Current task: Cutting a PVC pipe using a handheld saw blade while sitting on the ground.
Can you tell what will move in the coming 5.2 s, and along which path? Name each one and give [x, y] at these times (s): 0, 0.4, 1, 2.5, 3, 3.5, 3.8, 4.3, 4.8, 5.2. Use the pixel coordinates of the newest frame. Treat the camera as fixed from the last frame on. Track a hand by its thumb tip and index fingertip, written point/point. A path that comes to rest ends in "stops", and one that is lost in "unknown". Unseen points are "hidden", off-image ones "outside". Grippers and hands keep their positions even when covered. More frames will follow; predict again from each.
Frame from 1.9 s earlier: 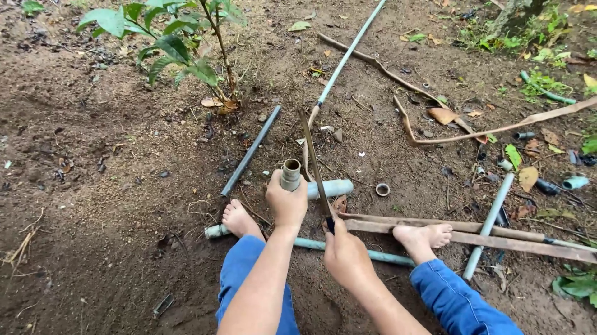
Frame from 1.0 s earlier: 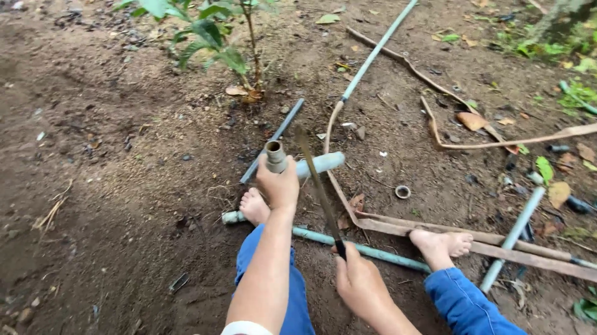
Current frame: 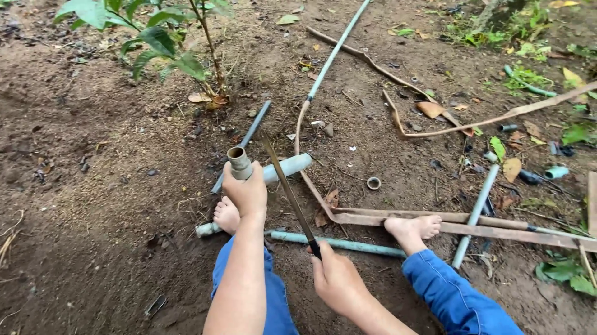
pale blue PVC pipe with grey fitting: [242, 168] [240, 169] [259, 174] [244, 172] [244, 171] [269, 179] [242, 168] [290, 185] [288, 181] [282, 176]
saw blade with black handle: [293, 201] [292, 202] [301, 190] [302, 189] [297, 197] [304, 186] [291, 199] [311, 176] [305, 179] [302, 184]
left hand: [255, 165]/[246, 161] [253, 166]/[245, 165] [272, 166]/[266, 168] [260, 162]/[253, 164] [258, 161]/[250, 163] [275, 163]/[272, 172] [257, 160]/[254, 165] [300, 176]/[290, 180] [295, 168]/[285, 179] [274, 168]/[272, 168]
right hand: [315, 262]/[314, 251] [316, 263]/[313, 254] [319, 247]/[316, 244] [321, 257]/[316, 244] [324, 266]/[321, 241] [328, 252]/[328, 237] [321, 258]/[322, 247] [325, 238]/[324, 228] [317, 233]/[317, 225] [310, 234]/[309, 226]

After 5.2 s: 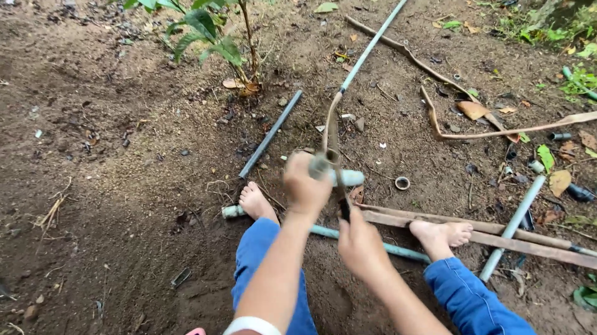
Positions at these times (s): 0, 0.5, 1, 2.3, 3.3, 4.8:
pale blue PVC pipe with grey fitting: [320, 167] [301, 159] [283, 152] [308, 160] [328, 167] [333, 165]
saw blade with black handle: [340, 177] [332, 193] [319, 193] [338, 176] [347, 183] [356, 173]
left hand: [313, 158]/[311, 158] [305, 155]/[303, 158] [295, 152]/[294, 151] [315, 157]/[308, 155] [333, 156]/[323, 165] [339, 160]/[331, 162]
right hand: [343, 228]/[342, 220] [342, 241]/[340, 232] [341, 254]/[341, 244] [347, 236]/[343, 224] [351, 237]/[348, 228] [362, 233]/[360, 221]

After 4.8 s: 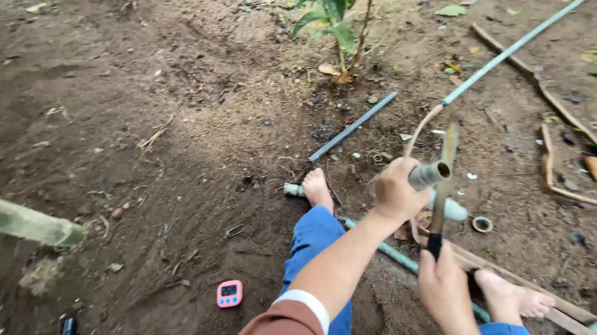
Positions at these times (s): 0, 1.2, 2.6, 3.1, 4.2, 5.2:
pale blue PVC pipe with grey fitting: [422, 177] [391, 158] [399, 173] [398, 169] [393, 159] [376, 154]
saw blade with black handle: [441, 194] [412, 201] [419, 203] [419, 201] [411, 209] [413, 222]
left hand: [429, 174]/[421, 174] [401, 159]/[397, 157] [408, 160]/[398, 169] [413, 163]/[403, 169] [407, 151]/[398, 163] [391, 150]/[381, 147]
right hand: [428, 256]/[428, 244] [404, 268]/[403, 259] [405, 268]/[402, 260] [409, 267]/[405, 261] [404, 281]/[402, 269] [422, 286]/[398, 286]

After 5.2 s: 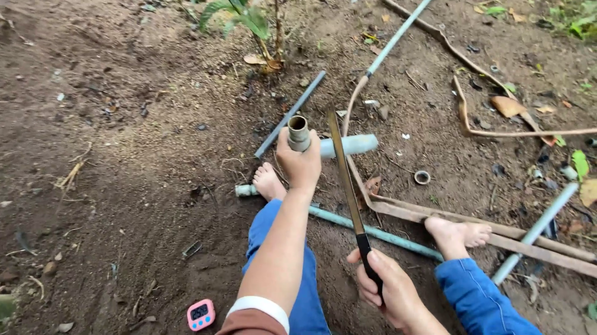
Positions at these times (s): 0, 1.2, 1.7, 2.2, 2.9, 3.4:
pale blue PVC pipe with grey fitting: [299, 140] [301, 152] [317, 152] [327, 150] [299, 141] [316, 149]
saw blade with black handle: [350, 195] [392, 160] [343, 153] [349, 158] [335, 174] [345, 174]
left hand: [312, 133]/[303, 131] [315, 134]/[306, 140] [327, 144]/[319, 144] [335, 146]/[327, 145] [316, 134]/[311, 139] [324, 149]/[314, 142]
right hand: [371, 253]/[351, 260] [383, 247]/[378, 237] [346, 212]/[348, 202] [354, 226]/[354, 223] [343, 241]/[343, 235] [351, 240]/[349, 226]

